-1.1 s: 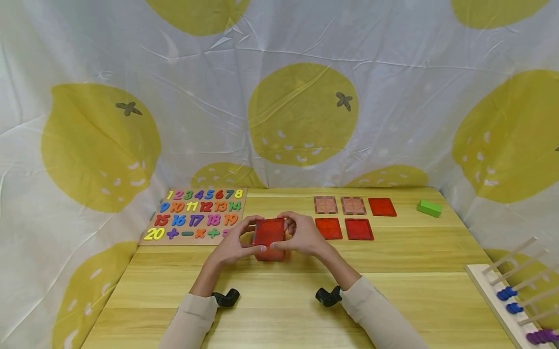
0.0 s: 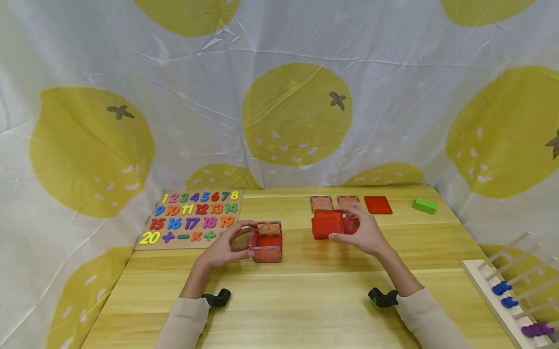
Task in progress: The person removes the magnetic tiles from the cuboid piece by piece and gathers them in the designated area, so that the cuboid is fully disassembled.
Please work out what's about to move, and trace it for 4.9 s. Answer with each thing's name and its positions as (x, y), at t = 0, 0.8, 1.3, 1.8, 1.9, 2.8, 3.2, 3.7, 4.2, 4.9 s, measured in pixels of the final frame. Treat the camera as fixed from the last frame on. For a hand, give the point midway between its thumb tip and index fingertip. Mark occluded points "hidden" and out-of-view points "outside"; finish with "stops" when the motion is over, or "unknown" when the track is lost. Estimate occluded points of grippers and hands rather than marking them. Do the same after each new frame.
red square magnetic tile: (328, 223) (384, 226) (390, 228) stops
right hand: (327, 222) (383, 227) (389, 228) (388, 229) (389, 229) (354, 219) (314, 229) (283, 241) (273, 247) (258, 251)

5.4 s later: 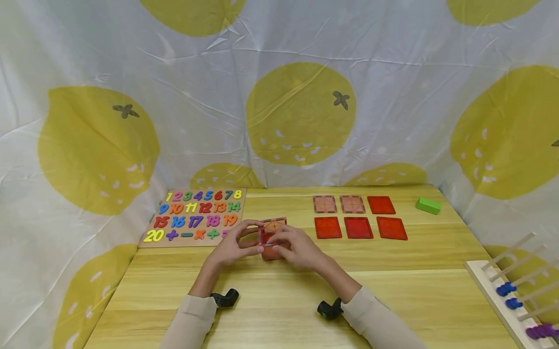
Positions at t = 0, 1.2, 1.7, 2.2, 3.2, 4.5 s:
pink square magnetic tile: (274, 252) (321, 245) (333, 254) stops
right hand: (264, 248) (323, 243) (335, 247) (337, 249) (294, 231) (267, 228)

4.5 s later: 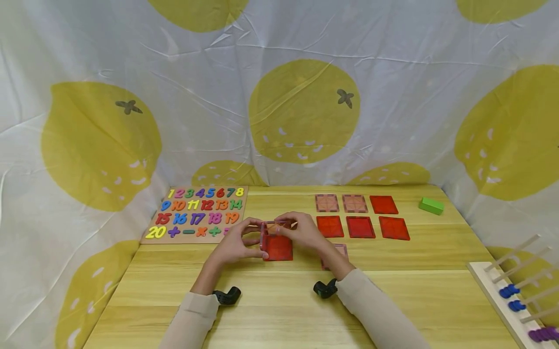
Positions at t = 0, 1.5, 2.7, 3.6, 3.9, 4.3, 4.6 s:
pink square magnetic tile: (278, 229) (327, 232) (371, 254) stops
right hand: (269, 226) (330, 231) (376, 252) (353, 240) (335, 234) (305, 235) (287, 240)

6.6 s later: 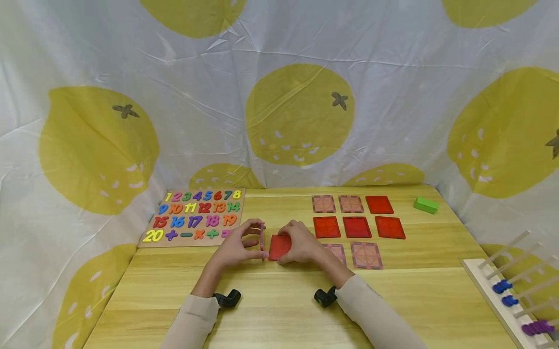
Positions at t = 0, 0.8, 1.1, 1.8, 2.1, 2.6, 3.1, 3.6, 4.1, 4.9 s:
red square magnetic tile: (281, 247) (341, 244) (368, 246) (397, 250) (401, 253) (402, 254) stops
pink square magnetic tile: (262, 241) (263, 241) (263, 241) (263, 241) (263, 240) (263, 242) (264, 242) (274, 244) (304, 265) (336, 293)
left hand: (259, 239) (259, 239) (260, 240) (259, 240) (259, 240) (259, 241) (261, 239) (275, 243) (308, 268) (339, 296)
right hand: (271, 250) (329, 245) (357, 248) (387, 252) (391, 256) (389, 254) (384, 240) (368, 229) (353, 223) (351, 223)

